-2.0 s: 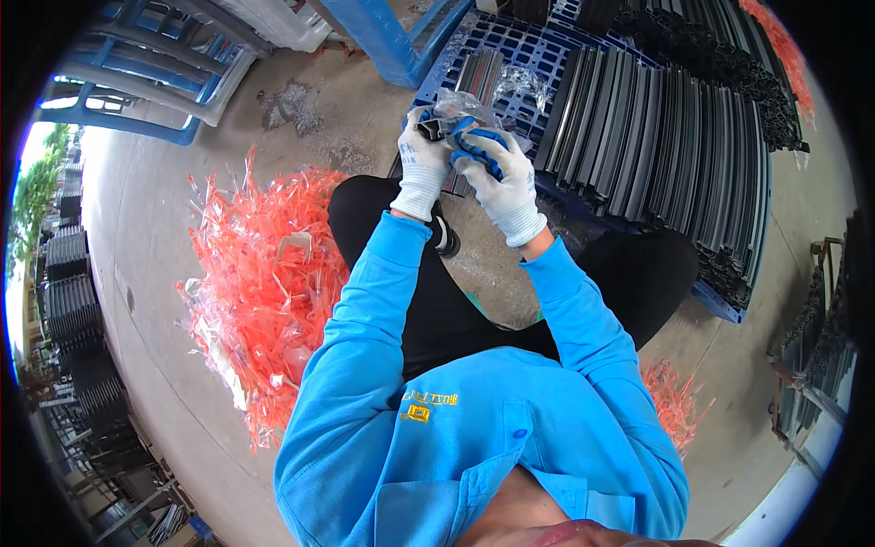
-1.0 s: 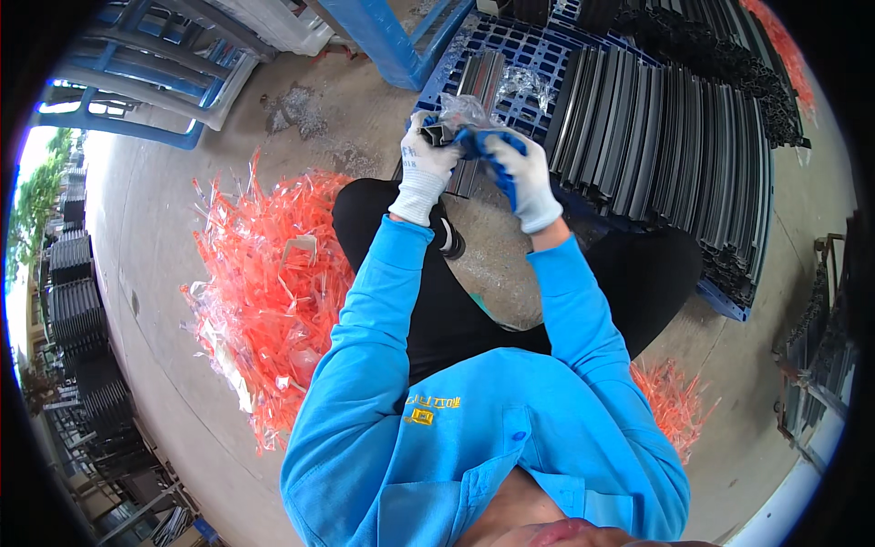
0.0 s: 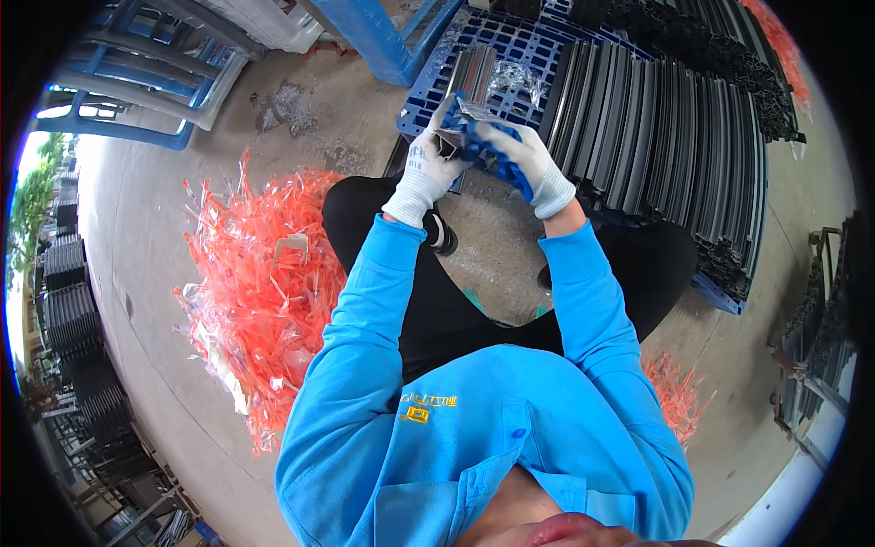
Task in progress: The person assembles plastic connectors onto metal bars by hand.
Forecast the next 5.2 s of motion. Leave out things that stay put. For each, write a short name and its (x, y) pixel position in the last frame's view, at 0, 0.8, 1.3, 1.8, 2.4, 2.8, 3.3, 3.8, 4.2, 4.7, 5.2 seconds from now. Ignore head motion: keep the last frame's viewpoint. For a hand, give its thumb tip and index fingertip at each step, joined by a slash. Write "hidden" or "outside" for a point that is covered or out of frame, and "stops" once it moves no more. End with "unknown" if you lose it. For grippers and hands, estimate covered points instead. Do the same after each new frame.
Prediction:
dark gray metal bar: (457, 142) (428, 118) (432, 114) (414, 53) (597, 105) (643, 135) (710, 240) (732, 285) (731, 298) (735, 313) (731, 300)
small metal blade: (472, 109) (529, 110) (590, 124) hidden hidden hidden hidden (720, 298) (719, 290) (742, 355) (726, 351)
clear and red plastic film: (473, 118) (469, 126) (496, 132) (769, 311) (662, 468) (640, 506) hidden hidden hidden hidden hidden
clear and red plastic film: hidden hidden hidden hidden hidden (659, 158) (725, 280) (739, 341) (729, 314) (719, 323) (708, 332)
left hand: (470, 159)/(459, 109) (385, 89)/(397, 76) (309, 50)/(334, 51) (246, 67)/(263, 61) outside outside (700, 69)/(737, 115) (752, 194)/(773, 235) (758, 224)/(757, 261) (764, 246)/(757, 275) (747, 182)/(756, 235)
right hand: (476, 139)/(470, 134) (515, 125)/(510, 120) (575, 146)/(563, 139) (782, 354)/(780, 347) (678, 476)/(671, 483) (653, 522)/(646, 517) (738, 456)/(745, 449) (702, 309)/(717, 317) (708, 302)/(716, 306) (727, 351)/(729, 332) (725, 352)/(724, 354)

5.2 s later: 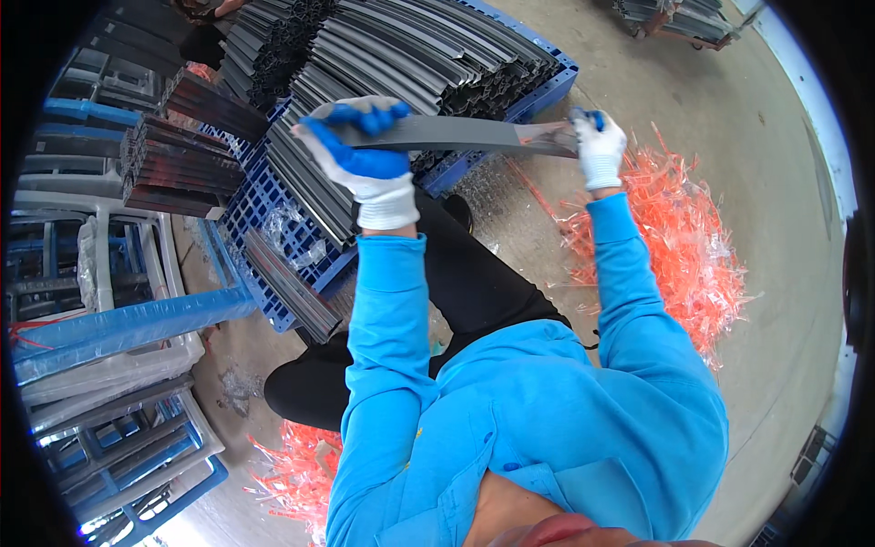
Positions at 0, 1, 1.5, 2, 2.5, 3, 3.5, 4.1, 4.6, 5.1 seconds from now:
dark gray metal bar: (458, 134) (249, 106) (327, 72) (334, 108) hidden hidden hidden hidden hidden hidden
dark gray metal bar: hidden hidden hidden hidden (285, 260) (295, 250) (282, 260) (275, 301) (268, 323) (265, 331)
clear and red plastic film: (547, 135) (699, 244) (694, 241) (704, 250) hidden hidden hidden hidden hidden hidden
left hand: (291, 135)/(355, 115) (199, 127)/(178, 137) (396, 83)/(377, 69) (383, 131)/(375, 118) (336, 285)/(312, 287) (355, 286)/(328, 271) (292, 276)/(285, 264) (276, 321)/(268, 308) (275, 315)/(257, 320) (260, 326)/(249, 335)
right hand: (577, 119)/(580, 120) (705, 227)/(705, 227) (703, 236)/(701, 233) (726, 253)/(725, 244) (757, 195)/(751, 199) (666, 56)/(659, 52) (336, 215)/(327, 209) (323, 262)/(320, 252) (277, 332)/(266, 321) (289, 329)/(272, 319)

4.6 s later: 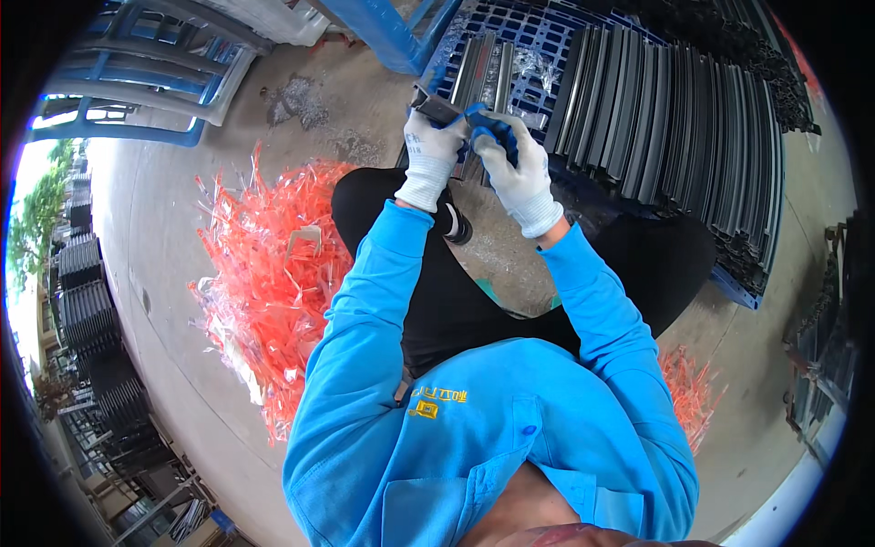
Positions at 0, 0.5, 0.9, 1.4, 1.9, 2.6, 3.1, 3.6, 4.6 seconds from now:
dark gray metal bar: (448, 114) (447, 119) (470, 116) (452, 121) (447, 121) (448, 120) (463, 129) (472, 139) (440, 110)
small metal blade: hidden hidden (485, 142) hidden hidden hidden (504, 120) (503, 107) (531, 91)
clear and red plastic film: hidden hidden hidden hidden hidden hidden (488, 131) (487, 133) (469, 111)
left hand: (473, 122)/(449, 101) (461, 114)/(436, 102) (475, 120)/(458, 109) (470, 132)/(463, 110) (462, 128)/(457, 110) (461, 128)/(453, 112) (471, 138)/(467, 118) (488, 153)/(486, 122) (422, 98)/(416, 82)
right hand: (480, 147)/(481, 123) (487, 159)/(487, 131) (479, 173)/(483, 145) (475, 151)/(477, 120) (462, 145)/(469, 117) (465, 136)/(468, 119) (503, 137)/(485, 129) (500, 126)/(496, 119) (502, 112)/(501, 103)

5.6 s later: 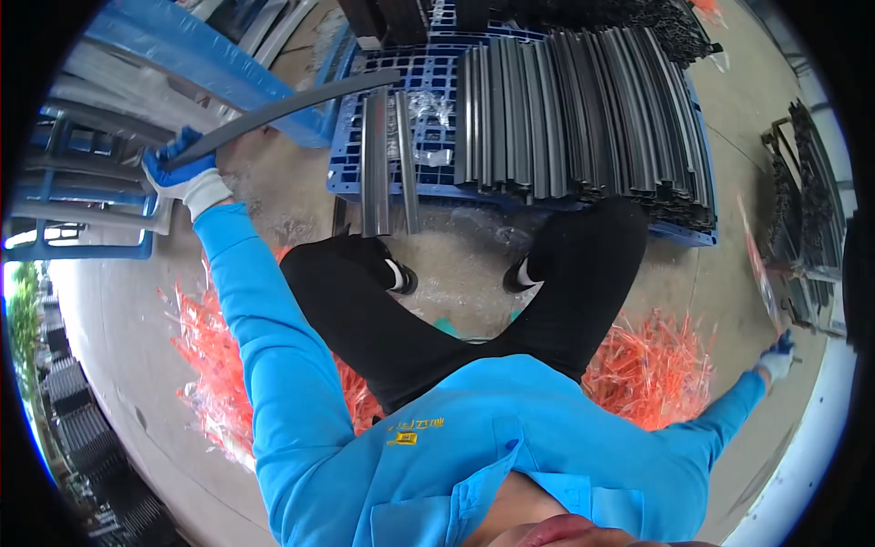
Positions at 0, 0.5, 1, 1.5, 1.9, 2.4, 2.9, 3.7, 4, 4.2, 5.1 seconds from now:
dark gray metal bar: (280, 108) (548, 96) (537, 107) hidden hidden hidden hidden hidden hidden hidden hidden
dark gray metal bar: (406, 157) (406, 157) (406, 157) (404, 146) (406, 140) (384, 167) (364, 175) (357, 177) (360, 175) (357, 185) (373, 195)
small metal blade: hidden hidden hidden (753, 330) (691, 283) (512, 192) hidden hidden (401, 151) (370, 160) (385, 164)
clear and red plastic film: (760, 273) (687, 378) (686, 396) hidden hidden hidden hidden hidden hidden hidden hidden
left hand: (166, 144)/(175, 146) (539, 176)/(552, 178) (531, 184)/(554, 162) (423, 211)/(408, 191) (411, 167)/(413, 154) (356, 172)/(378, 172) (369, 178)/(361, 165) (372, 177)/(369, 161) (368, 181)/(357, 165) (379, 186)/(366, 164) (397, 204)/(387, 163)
right hand: (770, 321)/(770, 313) (694, 385)/(693, 383) (698, 396)/(696, 393) (747, 327)/(741, 321) (673, 197)/(664, 185) (502, 206)/(494, 188) (376, 207)/(370, 181) (371, 188)/(368, 172) (403, 173)/(391, 169) (374, 179)/(369, 169) (379, 179)/(383, 174)

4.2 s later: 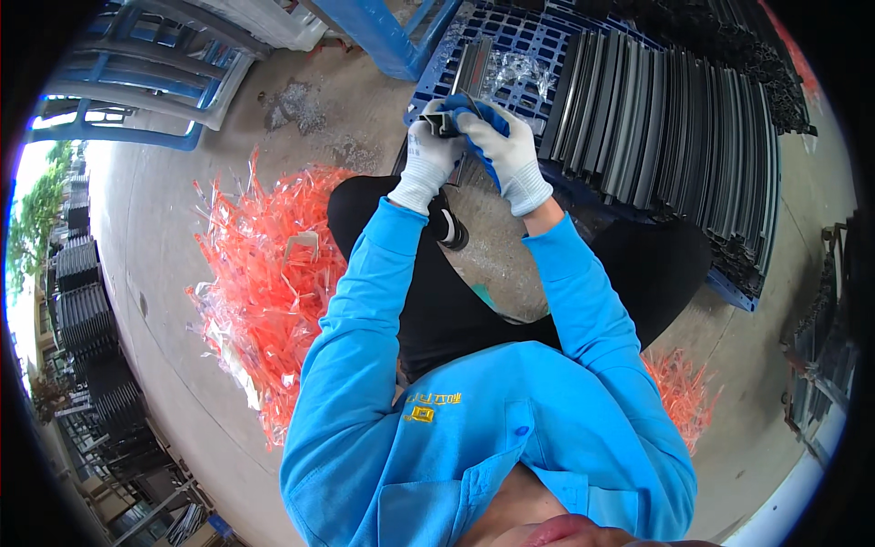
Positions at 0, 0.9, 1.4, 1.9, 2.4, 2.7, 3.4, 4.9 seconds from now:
dark gray metal bar: (448, 124) (465, 139) (415, 111) (423, 112) (403, 24) (586, 17) (652, 111) hidden
small metal blade: (472, 104) (486, 113) (498, 88) (613, 126) hidden hidden hidden hidden
clear and red plastic film: hidden (474, 135) (438, 112) (502, 134) (802, 340) (720, 411) (689, 431) hidden
left hand: (469, 133)/(461, 106) (482, 158)/(486, 113) (380, 76)/(385, 63) (247, 77)/(268, 78) (270, 23)/(281, 27) outside (623, 171)/(647, 165) (511, 175)/(512, 150)
right hand: (471, 125)/(468, 112) (477, 126)/(480, 123) (490, 93)/(481, 87) (599, 146)/(592, 136) (787, 429)/(791, 422) (735, 420)/(735, 423) (698, 436)/(694, 437) (648, 178)/(646, 156)

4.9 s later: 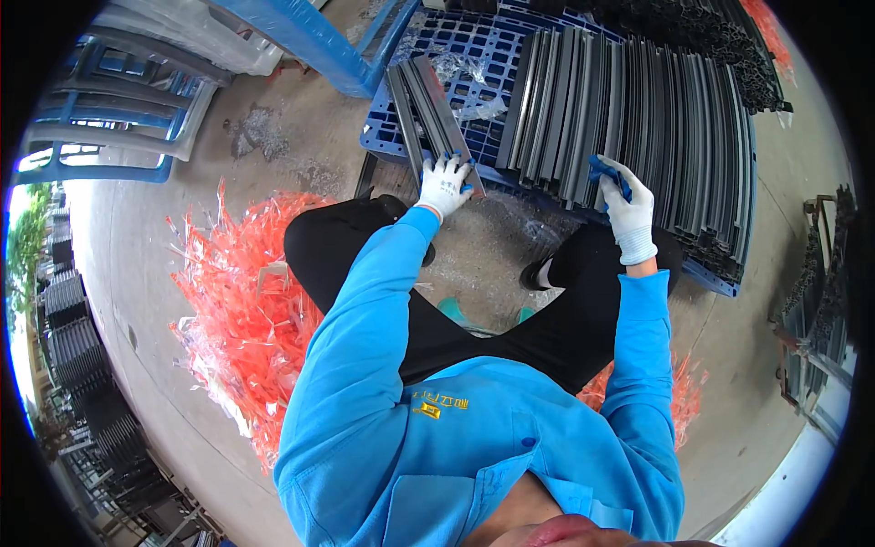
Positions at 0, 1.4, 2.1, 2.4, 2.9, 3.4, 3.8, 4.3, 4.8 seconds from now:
dark gray metal bar: (406, 123) (428, 124) (405, 137) (391, 135) (384, 141) (385, 144) (386, 143) (417, 160) (404, 153)
dark gray metal bar: (443, 120) (399, 137) stops
dark gray metal bar: (428, 123) (372, 143) stops
left hand: (469, 187)/(468, 162) (391, 128)/(425, 112) (420, 146)/(394, 123) (403, 140)/(379, 121) (396, 150)/(387, 136) (404, 151)/(390, 143) (403, 151)/(391, 141) (426, 155)/(410, 148) (423, 155)/(407, 145)
right hand: (604, 181)/(601, 158) (583, 180)/(582, 156) (431, 176)/(433, 147) (405, 169)/(410, 142) (392, 176)/(398, 149) (400, 179)/(401, 155) (399, 176)/(403, 154) (441, 146)/(447, 131) (421, 180)/(423, 160)

